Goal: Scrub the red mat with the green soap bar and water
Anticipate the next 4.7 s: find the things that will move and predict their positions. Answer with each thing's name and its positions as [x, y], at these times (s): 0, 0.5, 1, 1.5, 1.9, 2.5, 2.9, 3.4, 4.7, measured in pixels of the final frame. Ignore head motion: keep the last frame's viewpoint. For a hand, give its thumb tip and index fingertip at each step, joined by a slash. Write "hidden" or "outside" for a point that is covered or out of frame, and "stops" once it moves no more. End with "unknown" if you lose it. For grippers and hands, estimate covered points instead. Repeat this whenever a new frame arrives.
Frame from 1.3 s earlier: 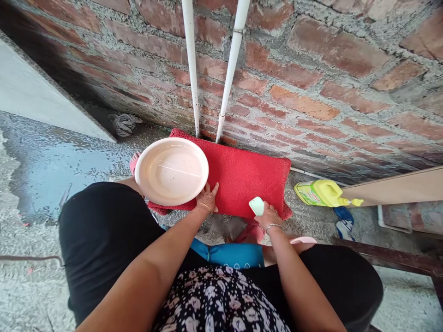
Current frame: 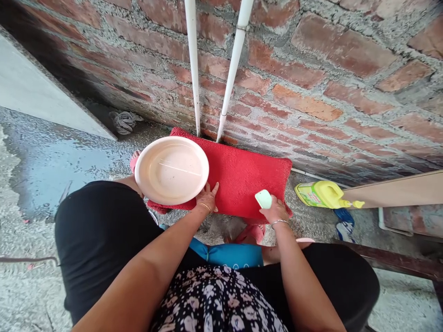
light green soap bar: [264, 199] [267, 198] [272, 198] [271, 199] [266, 193] [267, 193] [262, 189] [243, 193] [255, 187]
right hand: [262, 210]/[271, 197] [262, 207]/[274, 195] [263, 202]/[277, 195] [263, 203]/[275, 195] [260, 199]/[271, 191] [261, 197]/[272, 190] [258, 195]/[268, 187] [242, 202]/[251, 189] [250, 195]/[259, 186]

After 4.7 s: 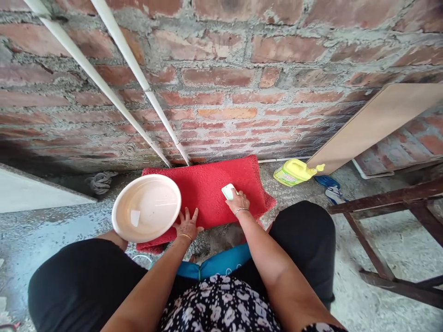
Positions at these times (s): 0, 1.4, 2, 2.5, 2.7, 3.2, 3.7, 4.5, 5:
light green soap bar: [229, 192] [239, 185] [228, 185] [232, 185] [237, 185] [235, 183] [227, 187] [219, 193] [220, 189]
right hand: [228, 200]/[233, 189] [235, 192]/[242, 184] [227, 193]/[233, 185] [229, 192]/[236, 183] [233, 192]/[240, 185] [230, 190]/[238, 182] [224, 194]/[230, 186] [219, 202]/[224, 192] [222, 198]/[225, 189]

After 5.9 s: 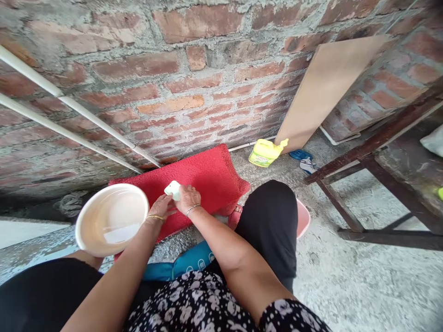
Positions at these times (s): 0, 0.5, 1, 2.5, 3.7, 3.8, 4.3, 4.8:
light green soap bar: [174, 190] [168, 198] hidden [189, 175] [175, 180] [192, 178] [193, 172] [164, 172]
right hand: [176, 201]/[181, 191] [172, 207]/[177, 194] [177, 201]/[179, 199] [209, 191]/[217, 184] stops

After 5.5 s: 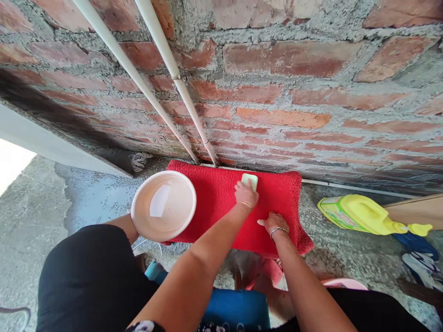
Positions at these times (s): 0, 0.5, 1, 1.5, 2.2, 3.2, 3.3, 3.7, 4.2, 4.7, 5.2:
light green soap bar: [249, 183] [224, 182] [221, 180] [236, 180] [261, 205] [261, 206] [254, 205] [253, 213] [249, 220] [245, 229] [242, 235]
left hand: [255, 193]/[247, 180] [234, 190]/[225, 181] [233, 188]/[223, 179] [247, 190]/[239, 179] [260, 213]/[257, 198] [263, 215]/[257, 200] [259, 215]/[253, 201] [255, 223]/[250, 207] [250, 231]/[246, 214] [246, 240]/[243, 222] [242, 247]/[240, 228]

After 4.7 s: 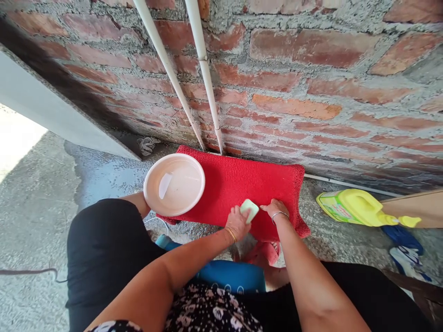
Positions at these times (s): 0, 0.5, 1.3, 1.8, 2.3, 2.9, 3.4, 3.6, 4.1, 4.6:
light green soap bar: [248, 211] [244, 217] [221, 200] [228, 209] [232, 213] [256, 214] [264, 219] [238, 215] [252, 215] [250, 211]
left hand: [248, 221]/[247, 205] [244, 227]/[244, 211] [226, 213]/[224, 199] [230, 225]/[227, 210] [226, 226]/[232, 207] [227, 228]/[229, 202] [215, 222]/[215, 194] [214, 224]/[215, 195] [213, 225]/[215, 195] [212, 224]/[210, 195]
right hand: [262, 206]/[271, 203] [262, 206]/[272, 203] [262, 206]/[271, 203] [258, 206]/[265, 204] [232, 215]/[233, 209] [246, 219]/[257, 208] [263, 228]/[265, 212] [243, 227]/[243, 211] [258, 227]/[257, 212] [256, 219]/[254, 207]

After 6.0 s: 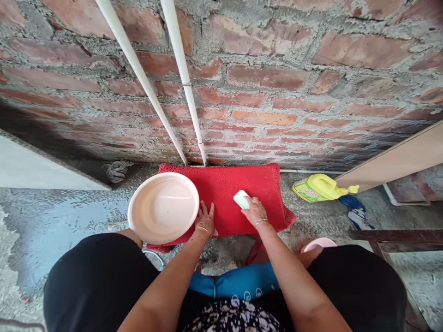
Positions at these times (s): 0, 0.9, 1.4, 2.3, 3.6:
light green soap bar: [242, 199] [264, 196] [269, 194] [282, 200] [229, 177]
left hand: [217, 236]/[212, 204] [216, 236]/[211, 203] [216, 236]/[211, 203] [216, 235]/[212, 203] [221, 224]/[214, 199]
right hand: [245, 210]/[246, 198] [258, 201]/[266, 195] [263, 199]/[270, 194] [273, 206]/[281, 202] [228, 186]/[232, 177]

